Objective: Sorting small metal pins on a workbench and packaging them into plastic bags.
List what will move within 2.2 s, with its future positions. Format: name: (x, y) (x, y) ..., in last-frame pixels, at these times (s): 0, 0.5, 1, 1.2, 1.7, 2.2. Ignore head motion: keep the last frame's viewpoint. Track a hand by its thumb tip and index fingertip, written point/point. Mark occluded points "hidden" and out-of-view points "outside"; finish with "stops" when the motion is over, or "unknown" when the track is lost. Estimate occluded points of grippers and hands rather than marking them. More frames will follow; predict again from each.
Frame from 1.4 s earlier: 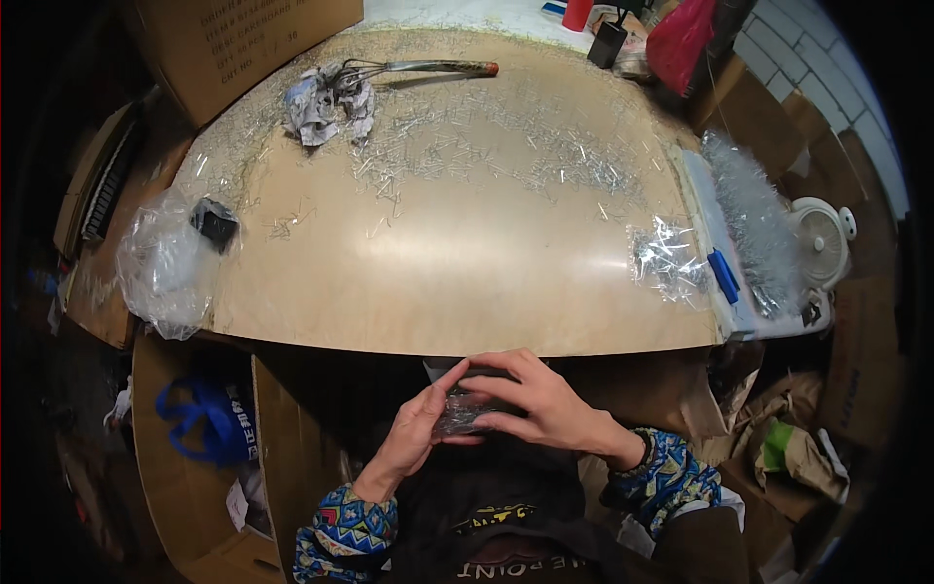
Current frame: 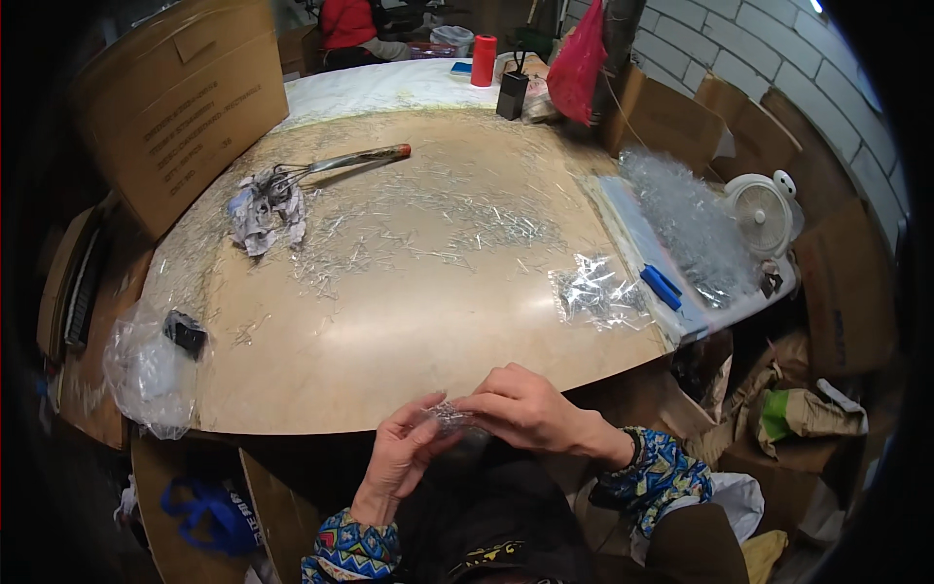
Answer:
small clear bag of metal pins: (450, 418) (448, 423) (442, 423) (443, 426) (516, 312) (452, 391)
left hand: (430, 424)/(440, 396) (455, 439)/(458, 402) (446, 437)/(450, 405) (456, 441)/(461, 420) (431, 412)/(432, 392) (451, 405)/(458, 375)
right hand: (474, 427)/(461, 403) (457, 447)/(435, 379) (442, 442)/(434, 388) (441, 412)/(455, 395) (518, 308)/(535, 315) (493, 406)/(482, 348)

